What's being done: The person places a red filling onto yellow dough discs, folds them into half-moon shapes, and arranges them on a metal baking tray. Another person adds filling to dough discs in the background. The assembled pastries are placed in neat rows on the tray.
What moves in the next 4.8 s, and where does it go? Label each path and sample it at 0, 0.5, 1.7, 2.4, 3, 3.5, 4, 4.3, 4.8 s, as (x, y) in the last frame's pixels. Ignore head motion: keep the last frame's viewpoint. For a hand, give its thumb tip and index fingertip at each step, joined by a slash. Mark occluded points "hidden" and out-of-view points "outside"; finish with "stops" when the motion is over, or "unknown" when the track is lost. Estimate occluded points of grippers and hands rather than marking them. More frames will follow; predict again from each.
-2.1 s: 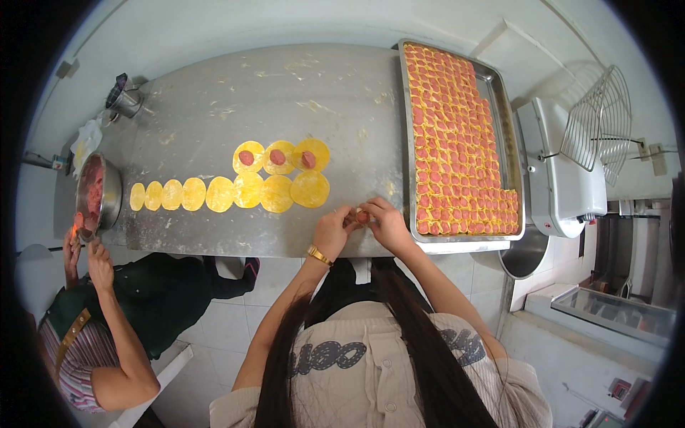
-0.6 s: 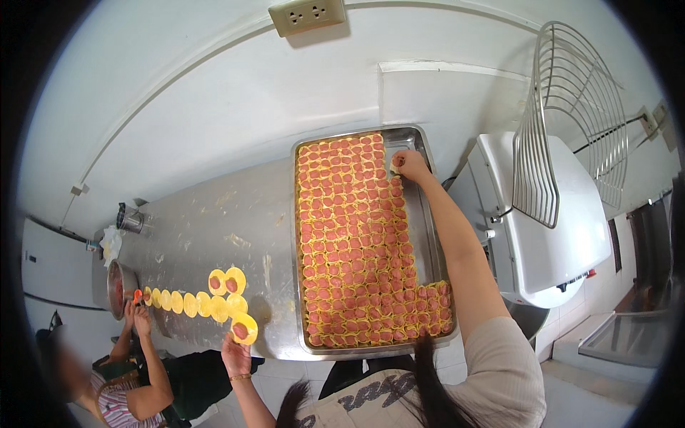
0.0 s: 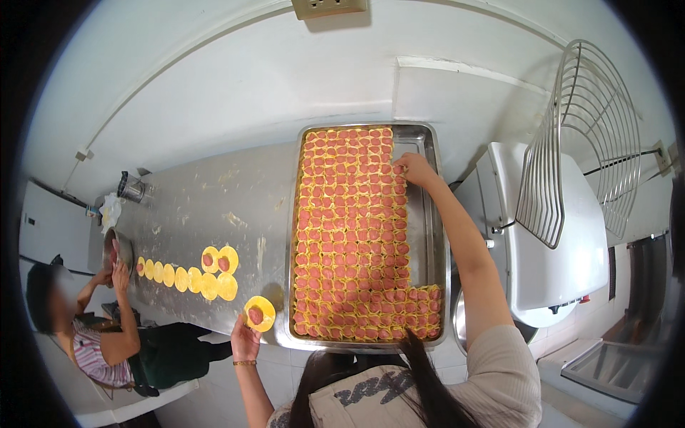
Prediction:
left hand: (239, 316)/(249, 308) (239, 319)/(250, 314) (249, 311)/(253, 304) (258, 315)/(255, 308) (259, 319)/(254, 312) (268, 323)/(260, 313) stops
right hand: (400, 173)/(395, 167) (406, 175)/(397, 167) (267, 303)/(265, 298) (269, 310)/(265, 303) (276, 310)/(273, 300) (275, 314)/(267, 305) stops

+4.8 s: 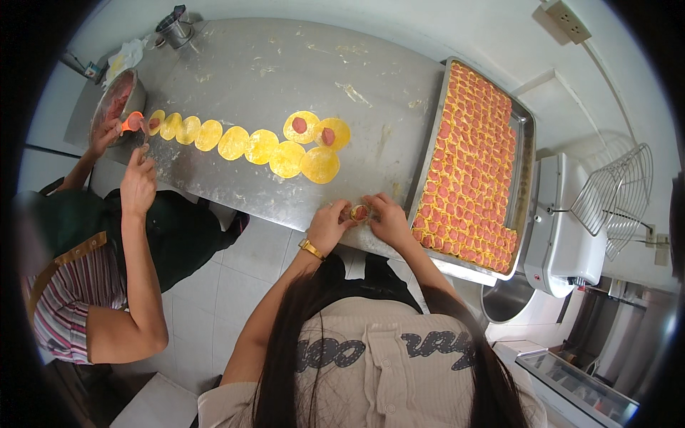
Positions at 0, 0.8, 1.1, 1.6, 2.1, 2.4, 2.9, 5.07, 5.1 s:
yellow dough wrapper with red filling: (360, 213) (358, 210) (357, 212) (507, 166) (504, 121) (496, 120) (497, 121) hidden hidden
yellow dough wrapper with red filling: (302, 126) (302, 126) (302, 126) (287, 128) (311, 172) (332, 196) (355, 200) (360, 221) (362, 222)
left hand: (355, 220)/(349, 211) (357, 219)/(350, 211) (295, 152)/(288, 146) (272, 125)/(275, 125) (280, 175)/(286, 166) (300, 198)/(305, 188) (324, 200)/(328, 192) (349, 228)/(346, 223) (350, 229)/(347, 224)
right hand: (373, 215)/(364, 203) (370, 213)/(361, 201) (363, 217)/(355, 208) (504, 169)/(509, 160) (505, 124)/(503, 118) (497, 126)/(494, 120) (497, 129)/(494, 120) (364, 225)/(363, 214) (365, 226)/(364, 214)

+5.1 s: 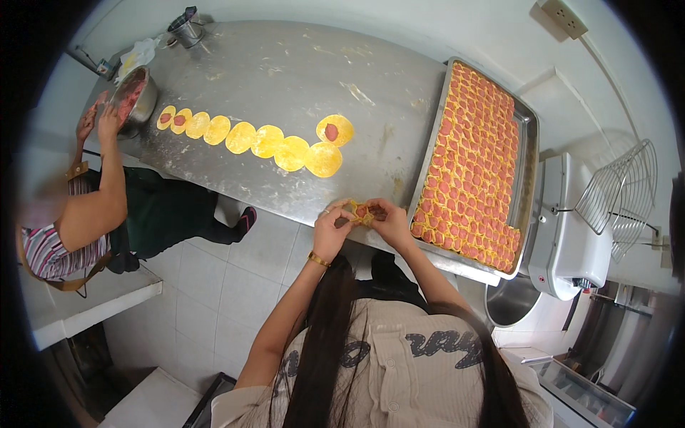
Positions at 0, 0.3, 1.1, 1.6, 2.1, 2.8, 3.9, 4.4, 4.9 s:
yellow dough wrapper with red filling: (363, 212) (360, 213) (362, 214) (360, 216) (359, 213) (362, 210) (514, 119) (502, 114) (506, 116)
yellow dough wrapper with red filling: (334, 131) (334, 131) (334, 131) (334, 131) (334, 131) (334, 131) (308, 126) (327, 127) (342, 155)
left hand: (352, 220)/(349, 215) (358, 220)/(351, 207) (365, 224)/(357, 210) (361, 225)/(357, 212) (355, 221)/(353, 210) (355, 217)/(355, 203) (284, 127)/(288, 128) (293, 132)/(302, 129) (308, 162)/(316, 155)
right hand: (367, 217)/(366, 206) (371, 212)/(368, 202) (374, 213)/(367, 205) (370, 218)/(365, 212) (372, 216)/(365, 209) (371, 215)/(364, 203) (515, 122)/(517, 118) (503, 119)/(501, 115) (507, 118)/(505, 112)

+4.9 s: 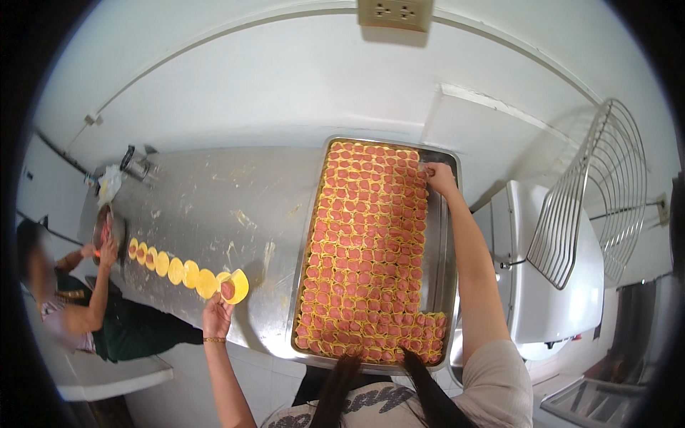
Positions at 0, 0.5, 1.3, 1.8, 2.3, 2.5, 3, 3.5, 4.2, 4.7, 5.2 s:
yellow dough wrapper with red filling: (232, 287) (243, 309) (250, 322) (241, 319) (253, 321) (258, 325) (264, 329) (265, 329) (264, 329) (262, 327) (271, 317)
left hand: (215, 293)/(223, 285) (230, 309)/(236, 302) (248, 323)/(251, 314) (246, 322)/(244, 321) (255, 325)/(249, 316) (260, 329)/(254, 322) (273, 334)/(267, 323) (274, 335)/(266, 325) (272, 332)/(267, 324) (268, 328)/(263, 321) (256, 322)/(253, 316)
right hand: (426, 175)/(423, 168) (439, 165)/(440, 157) (264, 321)/(260, 313) (257, 320)/(257, 315) (267, 322)/(265, 311) (275, 324)/(270, 313) (280, 325)/(275, 320) (278, 326)/(274, 319) (281, 328)/(271, 318) (276, 326)/(268, 321) (280, 316)/(276, 305)

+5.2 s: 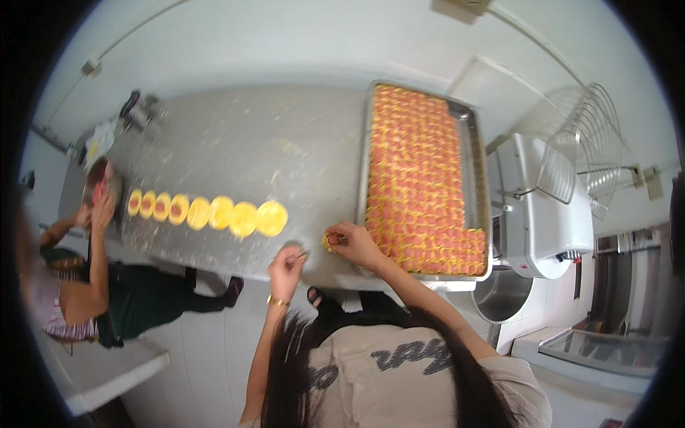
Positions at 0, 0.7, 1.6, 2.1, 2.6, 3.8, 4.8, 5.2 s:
yellow dough wrapper with red filling: (333, 241) (448, 115) (442, 116) hidden hidden hidden hidden hidden
yellow dough wrapper with red filling: (135, 202) (135, 202) (135, 202) (135, 202) (135, 202) (243, 221) (295, 243) (304, 242)
left hand: (302, 258)/(298, 251) (277, 317)/(274, 316) (296, 318)/(293, 315) (275, 308)/(269, 306) (147, 228)/(147, 232) (227, 223)/(236, 217) (292, 246)/(289, 245) (297, 254)/(292, 247)
right hand: (336, 242)/(332, 231) (449, 117)/(449, 111) (442, 119)/(439, 113) (456, 114)/(456, 106) (446, 161)/(445, 152) (276, 216)/(271, 214) (305, 246)/(305, 241) (313, 249)/(313, 239)

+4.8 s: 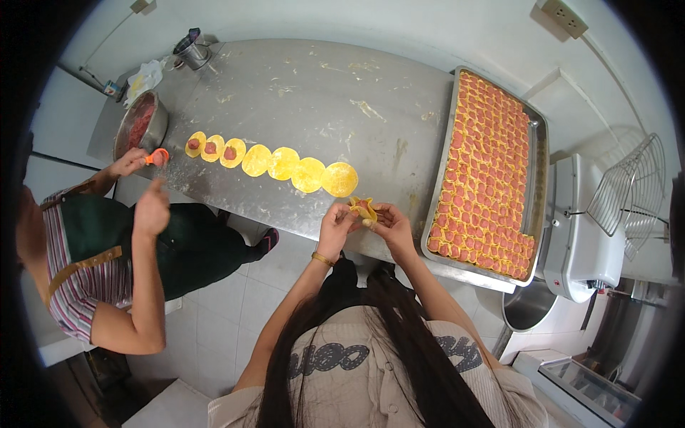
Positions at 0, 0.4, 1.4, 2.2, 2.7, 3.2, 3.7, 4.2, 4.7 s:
yellow dough wrapper with red filling: (363, 210) (372, 211) (378, 233) (377, 231) (383, 230) (382, 225) (453, 190) (535, 142) (533, 126)
left hand: (356, 213)/(353, 210) (360, 221)/(357, 213) (374, 240)/(370, 227) (378, 238)/(373, 227) (378, 234)/(376, 222) (380, 232)/(377, 221) (380, 196)/(377, 188) (497, 129)/(495, 123) (512, 113)/(512, 110)
right hand: (372, 216)/(371, 210) (378, 219)/(378, 209) (386, 232)/(380, 224) (388, 234)/(383, 227) (391, 236)/(389, 222) (393, 234)/(389, 218) (453, 200)/(459, 184) (532, 145)/(535, 137) (531, 128)/(532, 123)

